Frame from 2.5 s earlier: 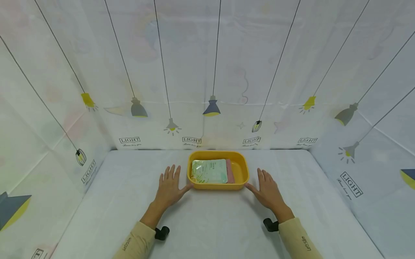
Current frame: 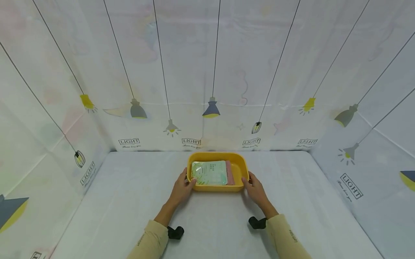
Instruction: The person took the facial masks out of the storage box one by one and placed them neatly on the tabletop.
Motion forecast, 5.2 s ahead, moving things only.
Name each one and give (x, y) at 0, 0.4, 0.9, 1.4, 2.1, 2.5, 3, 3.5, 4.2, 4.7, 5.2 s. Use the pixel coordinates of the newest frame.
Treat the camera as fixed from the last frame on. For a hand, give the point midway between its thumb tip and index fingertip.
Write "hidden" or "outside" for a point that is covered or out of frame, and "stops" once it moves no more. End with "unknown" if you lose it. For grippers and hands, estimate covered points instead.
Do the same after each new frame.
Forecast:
yellow plastic storage box: (218, 172) (218, 172) (214, 173) (201, 175) (181, 177) (175, 178) stops
green facial mask packet: (209, 173) (209, 173) (206, 174) (194, 176) (175, 179) (169, 179) stops
pink and silver facial mask packet: (230, 173) (230, 173) (227, 175) (215, 175) (197, 178) (192, 178) (193, 178) (193, 181) stops
left hand: (196, 172) (197, 172) (193, 173) (179, 176) (159, 179) (153, 180) stops
right hand: (249, 174) (249, 173) (246, 175) (233, 175) (214, 178) (208, 179) (208, 180) (211, 181) (213, 171) (207, 166) (197, 166)

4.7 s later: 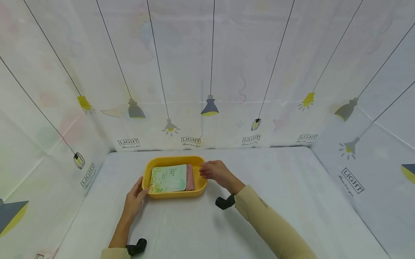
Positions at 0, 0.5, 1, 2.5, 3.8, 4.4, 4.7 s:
green facial mask packet: (169, 178) (169, 178) (168, 179) (171, 176) (194, 163) (215, 155) (222, 155)
right hand: (206, 165) (197, 165) (191, 170) (189, 170) (212, 158) (233, 151) (240, 151)

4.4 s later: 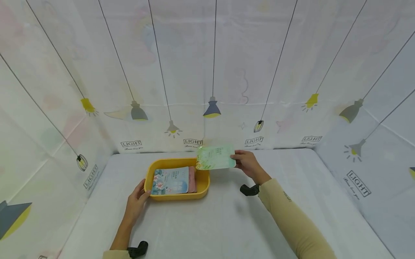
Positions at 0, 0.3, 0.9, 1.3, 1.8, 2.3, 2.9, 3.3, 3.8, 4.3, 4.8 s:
green facial mask packet: (217, 157) (224, 157) (228, 162) (228, 166) stops
right hand: (235, 153) (243, 153) (247, 158) (247, 161) (249, 165) (251, 166) (246, 160) (238, 157) (225, 156) (212, 157) (202, 164)

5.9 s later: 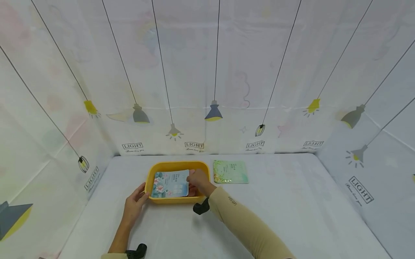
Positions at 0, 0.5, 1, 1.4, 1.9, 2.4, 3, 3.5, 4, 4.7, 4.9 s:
blue floral facial mask packet: (171, 184) (170, 183) (170, 183) (173, 181) (178, 178) (186, 171) (203, 163) (223, 158) (244, 158) (260, 164) (262, 165)
right hand: (194, 179) (190, 179) (190, 178) (191, 176) (198, 172) (206, 165) (222, 158) (243, 154) (263, 155) (280, 161) (282, 162)

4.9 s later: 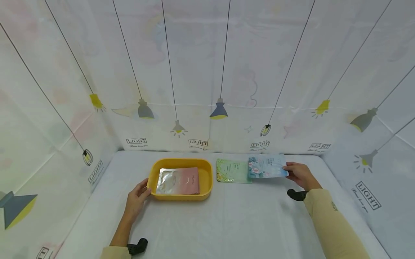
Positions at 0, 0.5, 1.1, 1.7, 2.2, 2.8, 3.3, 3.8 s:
blue floral facial mask packet: (268, 166) (270, 170) (270, 172) stops
right hand: (287, 164) (290, 167) (291, 173) (292, 174) (287, 167) (271, 161) (255, 160) (235, 157)

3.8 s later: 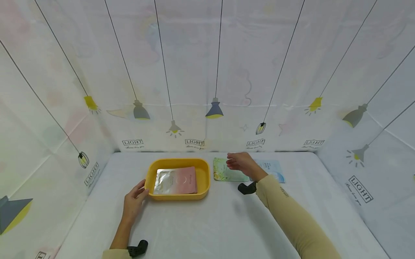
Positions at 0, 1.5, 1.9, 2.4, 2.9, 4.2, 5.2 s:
pink and silver facial mask packet: (175, 181) (175, 181) (175, 181) (173, 182) (172, 182) (176, 177) (184, 179)
right hand: (232, 155) (203, 165) (198, 171) (196, 174) (193, 177) (195, 170) (201, 172)

